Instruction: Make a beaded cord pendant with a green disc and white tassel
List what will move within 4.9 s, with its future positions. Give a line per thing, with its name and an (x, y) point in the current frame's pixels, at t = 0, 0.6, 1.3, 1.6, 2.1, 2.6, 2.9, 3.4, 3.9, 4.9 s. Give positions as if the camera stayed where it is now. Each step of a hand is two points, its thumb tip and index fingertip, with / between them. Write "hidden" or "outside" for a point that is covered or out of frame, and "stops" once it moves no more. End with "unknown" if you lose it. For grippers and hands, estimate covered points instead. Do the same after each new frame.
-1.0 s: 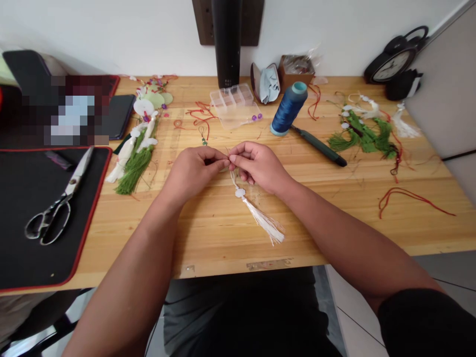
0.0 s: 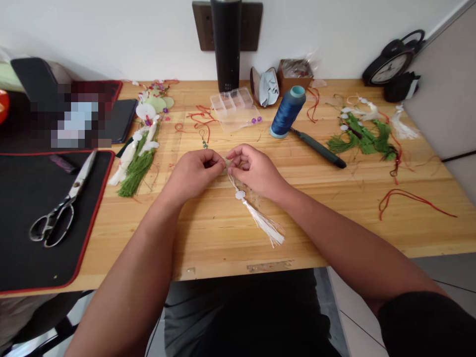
right hand: (228, 170)/(230, 159) (231, 171)/(227, 158) (229, 168)/(226, 167) (228, 167)/(227, 170) (227, 172)/(227, 170) (224, 170)/(227, 172) (226, 170)/(227, 171) (227, 171)/(229, 169) stops

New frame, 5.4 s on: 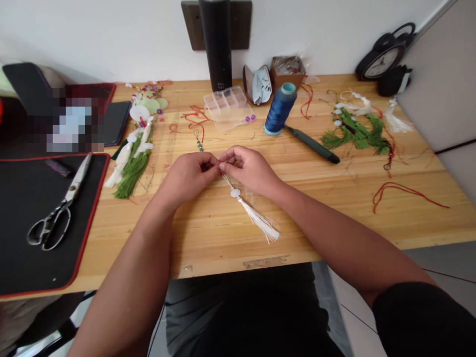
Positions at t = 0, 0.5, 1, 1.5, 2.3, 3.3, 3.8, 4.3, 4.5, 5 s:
left hand: (222, 167)/(218, 174) (219, 167)/(216, 173) (207, 170)/(206, 176) (202, 173)/(201, 178) (204, 173)/(202, 178) (204, 170)/(205, 175) (221, 164)/(225, 165) (227, 164)/(227, 168) stops
right hand: (219, 166)/(220, 163) (223, 162)/(223, 164) (225, 160)/(227, 162) (226, 159)/(231, 160) (228, 156)/(236, 157) (232, 160)/(241, 161) (226, 160)/(235, 163) (223, 162)/(231, 165) (224, 163)/(230, 164) (228, 161)/(230, 161)

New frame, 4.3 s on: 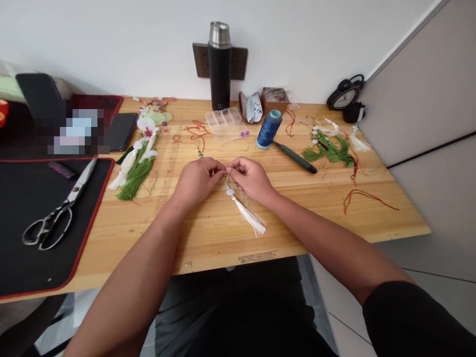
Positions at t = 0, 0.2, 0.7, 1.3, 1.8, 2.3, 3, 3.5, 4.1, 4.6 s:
green disc pendant with beaded cord and white tassel: (230, 192) (230, 191) (230, 191) (231, 191) (235, 196) stops
right hand: (223, 169)/(229, 171) (223, 169)/(228, 171) (227, 167)/(228, 168) (239, 208)/(239, 201) (248, 211)/(250, 215) (250, 213)/(250, 216) (250, 216)/(250, 216) (251, 215)/(252, 216) (233, 172)/(234, 175) (221, 165)/(223, 167)

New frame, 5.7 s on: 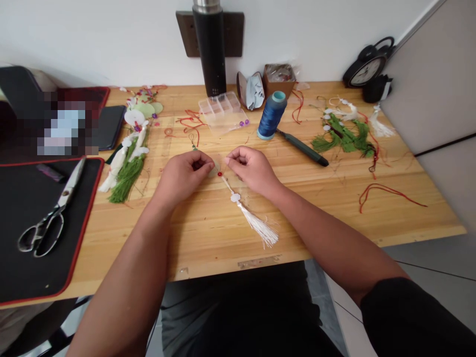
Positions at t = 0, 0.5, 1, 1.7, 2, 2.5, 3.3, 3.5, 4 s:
green disc pendant with beaded cord and white tassel: (235, 197) (235, 197) (234, 196) (233, 194) (231, 192) (229, 189) (228, 185) stops
left hand: (212, 165)/(212, 169) (208, 164)/(208, 168) (204, 165)/(204, 168) (201, 166)/(202, 168) (199, 166)/(200, 167) (198, 165)/(198, 167) (198, 165)/(197, 167) (199, 166)/(197, 168) (200, 162)/(199, 165)
right hand: (224, 159)/(229, 163) (224, 159)/(229, 164) (224, 159)/(230, 164) (225, 159)/(232, 164) (225, 159)/(233, 163) (227, 158)/(233, 163) (233, 157)/(238, 161) (232, 156)/(236, 160) (226, 158)/(231, 162)

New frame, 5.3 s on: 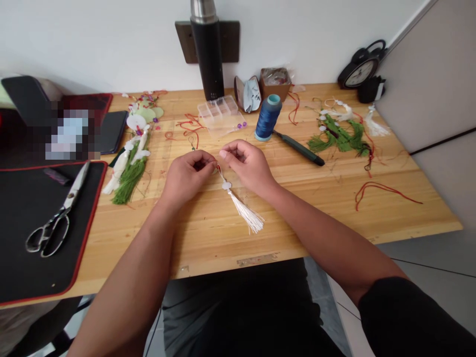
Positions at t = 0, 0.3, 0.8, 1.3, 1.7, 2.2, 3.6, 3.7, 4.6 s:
green disc pendant with beaded cord and white tassel: (226, 185) (225, 185) (224, 191) (228, 191) (235, 191) stops
right hand: (218, 152)/(221, 154) (220, 181)/(225, 177) (235, 201)/(235, 200) (240, 204)/(242, 202) (248, 207)/(247, 206) (241, 181)/(242, 183) (219, 168)/(219, 170) stops

